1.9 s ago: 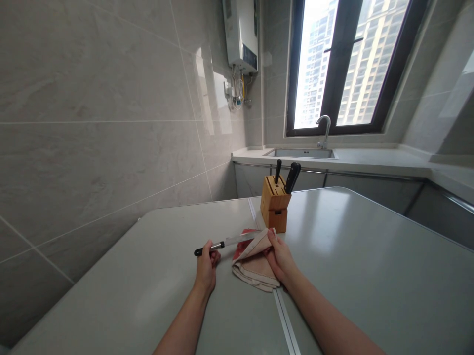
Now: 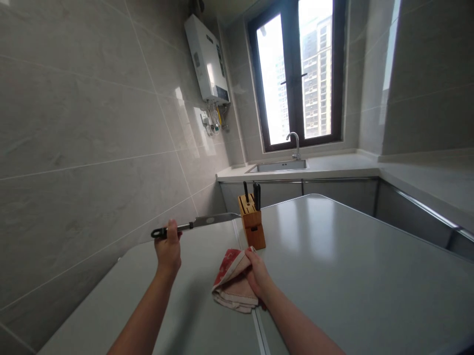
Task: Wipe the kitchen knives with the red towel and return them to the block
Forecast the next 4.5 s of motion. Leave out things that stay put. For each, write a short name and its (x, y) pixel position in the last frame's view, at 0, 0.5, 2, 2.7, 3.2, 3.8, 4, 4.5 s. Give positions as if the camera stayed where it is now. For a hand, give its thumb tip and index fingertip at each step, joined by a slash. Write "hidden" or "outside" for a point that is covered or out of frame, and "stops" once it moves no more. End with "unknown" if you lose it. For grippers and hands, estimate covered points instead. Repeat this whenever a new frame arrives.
knife with black and silver handle: (194, 224) (218, 199) (240, 201) (243, 205) stops
slim black-handled knife: (247, 193) (247, 193) (247, 193) (247, 193) (242, 189) (205, 170) (192, 230) (209, 261)
left hand: (173, 221)/(176, 230) (209, 192)/(208, 201) (249, 197)/(236, 207) (248, 195)/(246, 181) (243, 182)/(245, 179) (184, 180)/(180, 180) (177, 252)/(171, 252) (192, 282)/(184, 285)
right hand: (247, 251)/(246, 250) (248, 251)/(247, 251) (246, 252)/(245, 251) (245, 253)/(244, 252) (244, 253)/(244, 252) (244, 253)/(243, 251) (243, 253)/(242, 252) (236, 261)/(237, 255)

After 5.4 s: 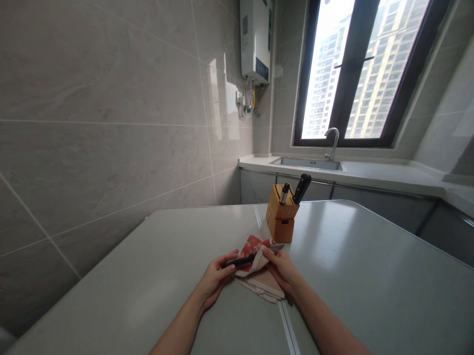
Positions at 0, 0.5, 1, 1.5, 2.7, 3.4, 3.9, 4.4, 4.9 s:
slim black-handled knife: (253, 257) (250, 259) (253, 261) (253, 259) (248, 256) (242, 254) (240, 254) (236, 253) (230, 254)
left hand: (236, 266)/(237, 255) (238, 268)/(239, 260) (239, 271)/(242, 259) (238, 267)/(239, 259) (225, 256)/(229, 253) (218, 253)/(221, 252) (216, 251)/(219, 251) (212, 250)/(216, 251) (207, 250)/(212, 251)
right hand: (265, 250)/(260, 245) (263, 253)/(260, 246) (260, 262)/(259, 252) (260, 259)/(259, 248) (263, 252)/(260, 248) (263, 252)/(259, 247) (264, 251)/(259, 247) (266, 249)/(260, 245) (267, 248)/(261, 244)

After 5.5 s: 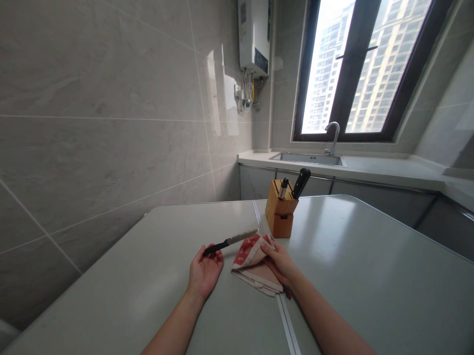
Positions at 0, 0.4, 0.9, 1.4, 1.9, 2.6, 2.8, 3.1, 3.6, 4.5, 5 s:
slim black-handled knife: (229, 242) (237, 242) (242, 245) (249, 252) (251, 252) (251, 254) stops
left hand: (207, 247)/(211, 245) (214, 247)/(218, 246) (218, 249)/(222, 247) (227, 253)/(230, 252) (232, 257)/(235, 254) (240, 268)/(242, 256) (240, 269)/(243, 257) (239, 267)/(242, 257) stops
right hand: (263, 245)/(260, 239) (262, 246)/(258, 239) (262, 247)/(259, 240) (263, 246)/(260, 242) (262, 246)/(259, 241) (260, 251)/(257, 247) (256, 259)/(254, 250) (256, 260)/(255, 252) (256, 257)/(256, 250) stops

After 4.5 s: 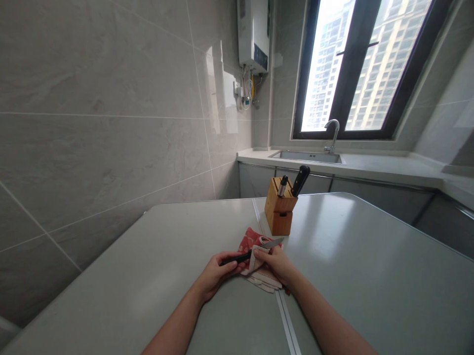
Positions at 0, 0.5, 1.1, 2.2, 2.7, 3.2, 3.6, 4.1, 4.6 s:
slim black-handled knife: (250, 253) (251, 254) (251, 252) (250, 252) (249, 251) (247, 251) (246, 250) (243, 249) (238, 249)
left hand: (238, 263)/(242, 255) (238, 262)/(241, 254) (238, 262)/(241, 254) (234, 258)/(238, 253) (232, 255)/(236, 250) (229, 254)/(233, 249) (227, 253)/(231, 249) (223, 250)/(228, 248) (219, 247)/(223, 246)

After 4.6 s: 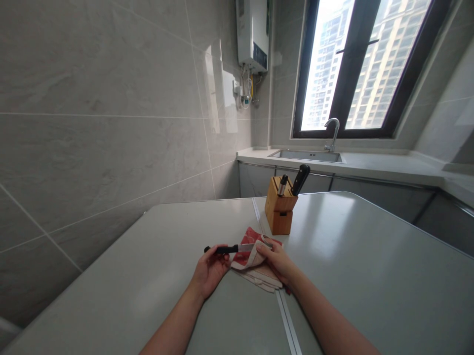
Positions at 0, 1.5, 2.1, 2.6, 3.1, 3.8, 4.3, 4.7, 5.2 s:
slim black-handled knife: (238, 248) (228, 244) (226, 243) (231, 246) (232, 245) (226, 242) (228, 242) (233, 245) (234, 245)
left hand: (219, 247)/(223, 246) (204, 242)/(212, 243) (203, 243)/(211, 243) (211, 243)/(215, 244) (211, 244)/(216, 244) (206, 243)/(211, 242) (207, 243)/(211, 243) (213, 244)/(216, 243) (213, 245)/(217, 244)

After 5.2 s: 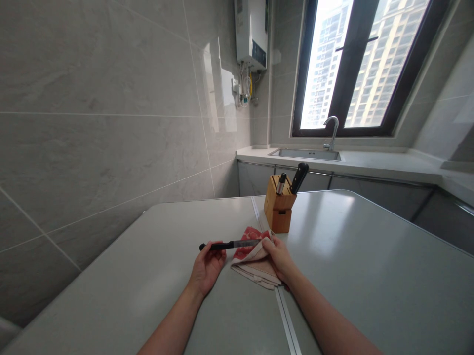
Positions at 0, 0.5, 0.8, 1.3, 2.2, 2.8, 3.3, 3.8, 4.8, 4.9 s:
slim black-handled knife: (233, 244) (234, 244) (234, 244) (234, 244) (229, 239) (245, 243) (241, 240) (249, 248) stops
left hand: (213, 243)/(216, 243) (213, 243)/(216, 243) (213, 244)/(217, 243) (214, 244)/(218, 243) (211, 242)/(215, 241) (226, 248)/(232, 245) (223, 247)/(228, 243) (233, 254)/(238, 249) (237, 257)/(242, 250) (236, 257)/(242, 250)
right hand: (263, 240)/(259, 239) (263, 240)/(261, 240) (263, 241)/(260, 239) (263, 241)/(262, 240) (262, 240)/(258, 236) (258, 253)/(254, 240) (256, 254)/(254, 235) (260, 242)/(259, 240) (257, 246)/(256, 246) (257, 246)/(256, 246)

